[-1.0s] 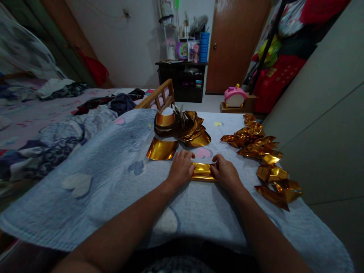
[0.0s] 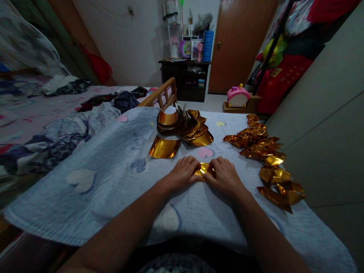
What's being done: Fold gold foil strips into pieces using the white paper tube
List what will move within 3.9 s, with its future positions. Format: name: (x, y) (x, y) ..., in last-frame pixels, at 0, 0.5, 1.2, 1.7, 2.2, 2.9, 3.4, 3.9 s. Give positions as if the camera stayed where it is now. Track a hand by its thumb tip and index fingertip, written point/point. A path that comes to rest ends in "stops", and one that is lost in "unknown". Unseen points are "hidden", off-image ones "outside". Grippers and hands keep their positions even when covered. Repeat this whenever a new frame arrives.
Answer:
left hand: (202, 177)/(199, 170) (200, 178)/(199, 170) (195, 179)/(201, 168) (194, 179)/(200, 170) (194, 179)/(200, 170) (199, 184)/(200, 177) (198, 179)/(200, 180) (198, 175)/(197, 178)
right hand: (205, 173)/(210, 169) (204, 174)/(203, 174) (199, 175)/(201, 170) (210, 179)/(213, 160) (221, 181)/(217, 161) (209, 181)/(209, 180) (211, 178)/(209, 183) (212, 174)/(211, 179)

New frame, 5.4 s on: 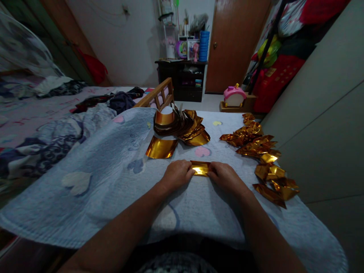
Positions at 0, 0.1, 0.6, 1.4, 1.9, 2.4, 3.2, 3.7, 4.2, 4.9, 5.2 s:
left hand: (194, 170)/(191, 172) (194, 170)/(190, 172) (194, 171)/(190, 171) (192, 171)/(195, 174) (193, 172)/(193, 171) (192, 172)/(193, 172) (191, 172)/(193, 172) (195, 174)/(194, 172) (195, 175)/(195, 164) (195, 165)/(192, 162) (197, 165)/(192, 159)
right hand: (210, 172)/(209, 174) (210, 172)/(209, 174) (210, 172)/(209, 174) (207, 172)/(204, 174) (195, 170)/(203, 170) (203, 172)/(208, 165) (219, 174)/(213, 159) (208, 171)/(209, 166) (210, 173)/(208, 170) (210, 168)/(208, 164) (207, 165)/(203, 159)

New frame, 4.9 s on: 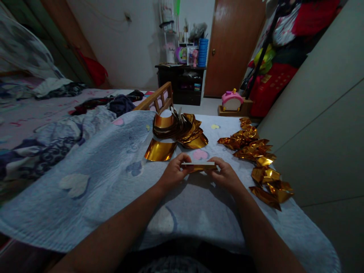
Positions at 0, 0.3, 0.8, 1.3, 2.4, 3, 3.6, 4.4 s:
gold foil sheet with white backing: (198, 167) (202, 166) (204, 166) (190, 155) (199, 173) (201, 174) (203, 174) (202, 170)
left hand: (193, 167)/(190, 165) (195, 168)/(190, 162) (203, 179)/(203, 171) (197, 163)/(197, 157) (192, 170)/(194, 170) (194, 174)/(201, 175) (201, 192)/(202, 174) (203, 180)/(202, 174)
right hand: (207, 171)/(205, 167) (204, 168)/(201, 162) (210, 163)/(208, 164) (193, 179)/(192, 166) (208, 167)/(208, 167) (209, 170)/(208, 170) (217, 171)/(212, 169) (212, 181)/(205, 176)

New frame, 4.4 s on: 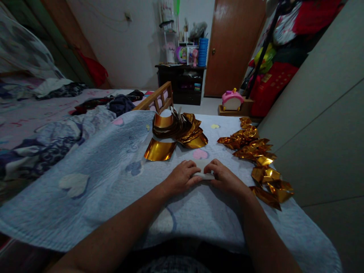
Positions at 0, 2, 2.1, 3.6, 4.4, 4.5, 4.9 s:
gold foil sheet with white backing: (201, 170) (198, 167) (197, 166) (199, 159) stops
left hand: (202, 180)/(202, 174) (191, 171)/(188, 169) (193, 171)/(193, 166) (198, 166)/(199, 158) (200, 168)/(200, 160) (200, 168)/(200, 160) (197, 164)/(197, 157)
right hand: (212, 180)/(204, 176) (205, 171)/(207, 170) (206, 170)/(208, 166) (208, 162)/(209, 164) (207, 163)/(209, 167) (208, 163)/(210, 167) (210, 161)/(212, 166)

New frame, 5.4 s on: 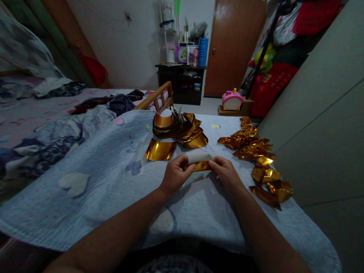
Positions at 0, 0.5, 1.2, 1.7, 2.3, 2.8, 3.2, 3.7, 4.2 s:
gold foil sheet with white backing: (200, 162) (199, 160) (200, 163) (201, 168) (200, 172) stops
left hand: (195, 166)/(192, 165) (194, 161)/(193, 161) (194, 165)/(193, 155) (193, 167)/(199, 162) (193, 169)/(198, 166) (195, 171)/(201, 171) (198, 175)/(204, 175) (195, 173)/(198, 171) (193, 174)/(196, 170)
right hand: (207, 160)/(210, 167) (209, 160)/(211, 166) (209, 164)/(210, 162) (209, 167)/(204, 163) (210, 169)/(203, 166) (210, 169)/(207, 164) (207, 170)/(203, 173) (204, 171)/(203, 172) (196, 173)/(203, 170)

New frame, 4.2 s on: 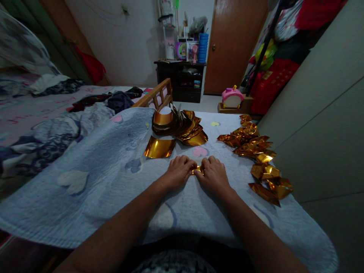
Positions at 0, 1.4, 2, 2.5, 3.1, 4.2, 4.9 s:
gold foil sheet with white backing: (197, 171) (201, 170) (200, 168) (197, 168) (198, 168) (200, 167) (201, 157)
left hand: (193, 171)/(196, 167) (190, 172)/(196, 170) (195, 172)/(195, 172) (195, 171)/(195, 172) (193, 170)/(194, 172) (192, 168)/(194, 170) (198, 165)/(197, 148)
right hand: (195, 170)/(202, 167) (215, 173)/(212, 168) (206, 170)/(203, 173) (196, 170)/(197, 172) (205, 171)/(205, 173) (215, 169)/(211, 168) (213, 164)/(212, 166)

